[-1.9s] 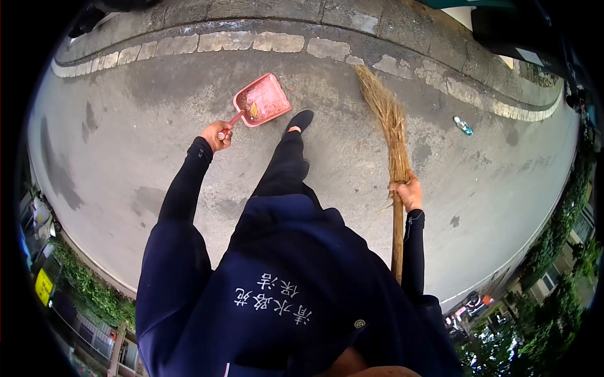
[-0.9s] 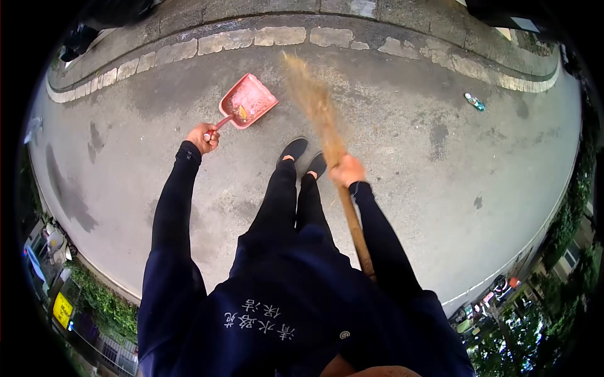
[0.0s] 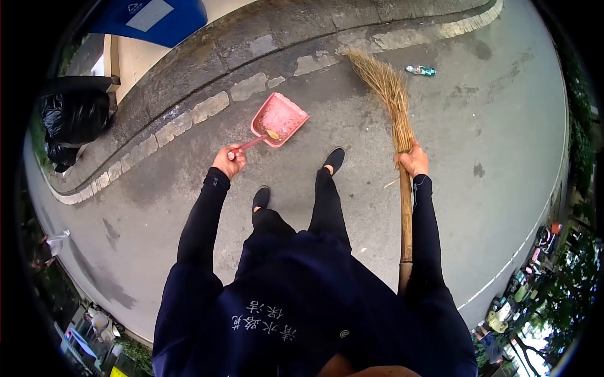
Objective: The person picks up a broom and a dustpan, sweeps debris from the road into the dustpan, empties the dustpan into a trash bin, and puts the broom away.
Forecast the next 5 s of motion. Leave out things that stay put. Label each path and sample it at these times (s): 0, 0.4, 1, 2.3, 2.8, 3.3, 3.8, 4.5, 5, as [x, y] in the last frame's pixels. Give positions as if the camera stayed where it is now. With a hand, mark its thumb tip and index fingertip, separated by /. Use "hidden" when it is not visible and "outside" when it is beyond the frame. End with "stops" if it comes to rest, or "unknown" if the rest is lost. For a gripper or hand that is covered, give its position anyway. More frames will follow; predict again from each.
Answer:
straw broom with wooden handle: [402, 132] [407, 137] [384, 154] [514, 133] [521, 126] [530, 81] [530, 72] [525, 49] [494, 22]
pink long-handled dustpan: [278, 121] [316, 95] [325, 89] [447, 62] [489, 39] [491, 38] [490, 36] [483, 26] [466, 20]
left hand: [236, 145]/[237, 147] [289, 99]/[288, 100] [298, 100]/[298, 102] [433, 54]/[435, 55] [478, 29]/[478, 29] [482, 28]/[483, 29] [485, 33]/[487, 34] [480, 29]/[482, 31] [473, 31]/[475, 32]
right hand: [397, 158]/[411, 141] [422, 179]/[422, 155] [395, 192]/[398, 176] [512, 151]/[511, 149] [522, 135]/[521, 138] [535, 92]/[534, 90] [541, 89]/[536, 83] [537, 65]/[532, 59] [504, 32]/[497, 27]

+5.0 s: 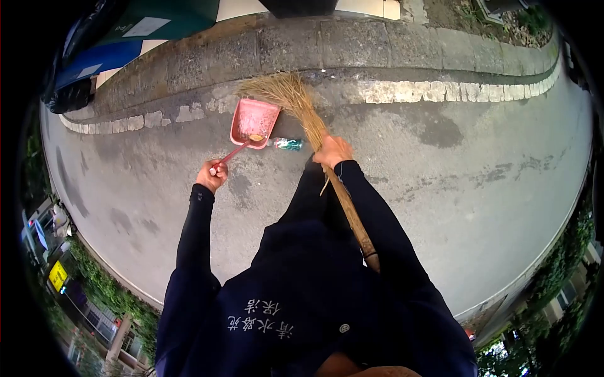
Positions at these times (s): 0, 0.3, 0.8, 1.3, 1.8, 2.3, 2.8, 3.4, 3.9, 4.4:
straw broom with wooden handle: [314, 130] [389, 132] [441, 160] [400, 169] [415, 172] [462, 212] [427, 222] [421, 177] [386, 150] [385, 139]
pink long-handled dustpan: [254, 123] [247, 124] [307, 94] [333, 89] [354, 103] [379, 118] [399, 133] [329, 104] [294, 97] [284, 96]
left hand: [218, 159]/[219, 162] [218, 156]/[215, 159] [271, 111]/[270, 114] [313, 82]/[310, 84] [328, 109]/[327, 112] [346, 125]/[344, 127] [370, 133]/[369, 136] [291, 118]/[289, 122] [262, 114]/[262, 117] [261, 120]/[260, 123]
right hand: [322, 157]/[325, 140] [387, 161]/[397, 146] [432, 195]/[438, 184] [400, 220]/[411, 199] [406, 203]/[414, 193] [454, 229]/[457, 225] [420, 261]/[427, 244] [416, 209]/[419, 201] [387, 192]/[397, 173] [389, 179]/[398, 156]

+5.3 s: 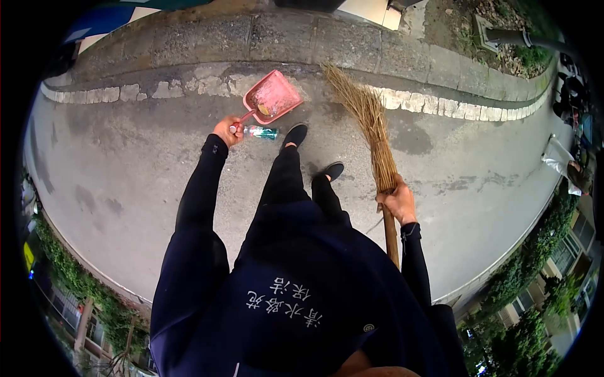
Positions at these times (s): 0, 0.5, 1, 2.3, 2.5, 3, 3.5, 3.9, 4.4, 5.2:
straw broom with wooden handle: [381, 156] [378, 177] [454, 210] [488, 198] [504, 201] [523, 179] [518, 181] [518, 167] [526, 170] [523, 36]
pink long-handled dustpan: [272, 98] [286, 103] [419, 132] [471, 134] [479, 138] [505, 143] [508, 137] [502, 140] [499, 138] [493, 53]
left hand: [239, 118]/[238, 121] [255, 128]/[255, 131] [392, 136]/[390, 138] [460, 131]/[461, 132] [470, 132]/[470, 133] [500, 142]/[500, 143] [504, 141]/[504, 142] [497, 147]/[498, 148] [493, 148]/[493, 149] [491, 67]/[493, 69]
right hand: [380, 198]/[390, 179] [374, 214]/[385, 197] [447, 222]/[447, 222] [482, 218]/[482, 211] [498, 214]/[497, 208] [521, 184]/[520, 182] [520, 201]/[518, 192] [517, 183]/[516, 178] [528, 195]/[527, 183] [527, 50]/[524, 42]

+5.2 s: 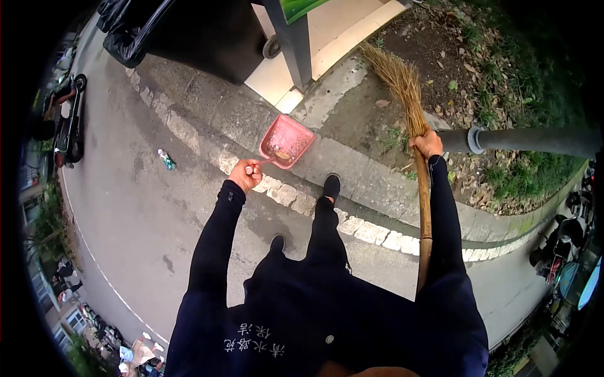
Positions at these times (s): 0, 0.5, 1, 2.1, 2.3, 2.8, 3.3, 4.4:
straw broom with wooden handle: [415, 118] [387, 141] [369, 163] [335, 208] [290, 233] [284, 220] [311, 218] [265, 266]
pink long-handled dustpan: [286, 142] [283, 123] [268, 122] [238, 165] [228, 172] [213, 183] [216, 190] [211, 214]
left hand: [255, 161]/[255, 164] [257, 130]/[258, 130] [249, 131]/[249, 132] [227, 178]/[226, 179] [230, 188]/[228, 188] [215, 203]/[214, 205] [217, 212]/[216, 214] [209, 230]/[208, 231]
right hand: [414, 143]/[421, 130] [390, 176]/[396, 159] [379, 215]/[390, 186] [335, 250]/[348, 228] [293, 277]/[308, 256] [285, 257]/[297, 243] [308, 252]/[321, 234] [281, 306]/[287, 283]

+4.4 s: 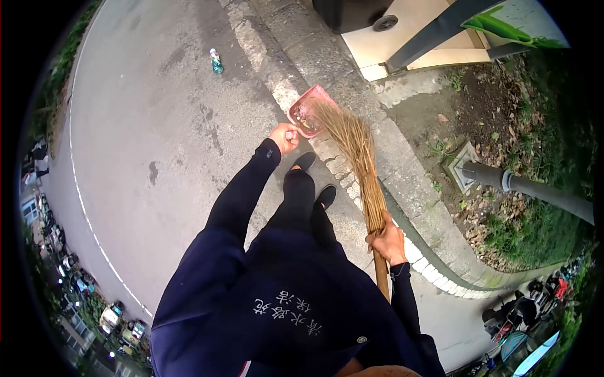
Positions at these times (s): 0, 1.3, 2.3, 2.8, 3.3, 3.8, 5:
straw broom with wooden handle: [369, 187] [262, 140] [264, 192] [243, 190] [271, 140] [228, 139] [206, 63]
pink long-handled dustpan: [311, 111] [208, 99] [210, 117] [216, 112] [192, 117] [182, 115] [173, 85]
left hand: [294, 127]/[292, 128] [192, 111]/[193, 111] [186, 130]/[183, 132] [193, 124]/[191, 125] [172, 131]/[170, 133] [171, 129]/[169, 130] [157, 106]/[156, 108]
right hand: [370, 238]/[382, 214] [255, 163]/[270, 153] [250, 224]/[263, 217] [232, 219]/[249, 211] [257, 168]/[276, 157] [217, 171]/[234, 157] [208, 75]/[221, 62]

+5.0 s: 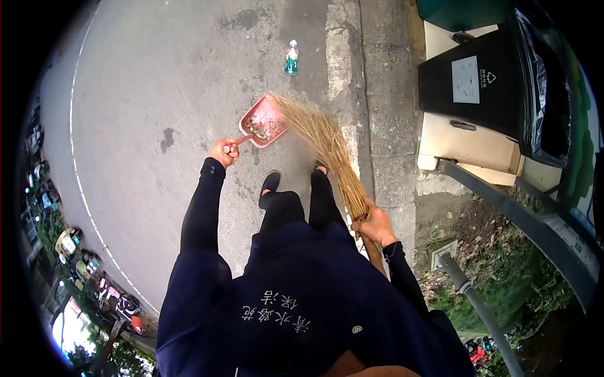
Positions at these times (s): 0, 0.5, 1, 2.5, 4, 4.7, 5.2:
straw broom with wooden handle: [346, 181] [378, 100] [296, 111] [326, 133] outside hidden hidden
pink long-handled dustpan: [263, 122] [235, 64] [230, 63] [202, 125] [141, 4] hidden hidden
left hand: [233, 139]/[231, 142] [206, 90]/[204, 93] [213, 79]/[209, 80] [185, 153]/[184, 157] [138, 18]/[132, 25] unknown
right hand: [356, 224]/[364, 196] [379, 127]/[386, 117] [298, 153]/[320, 130] [330, 166]/[338, 154] outside unknown

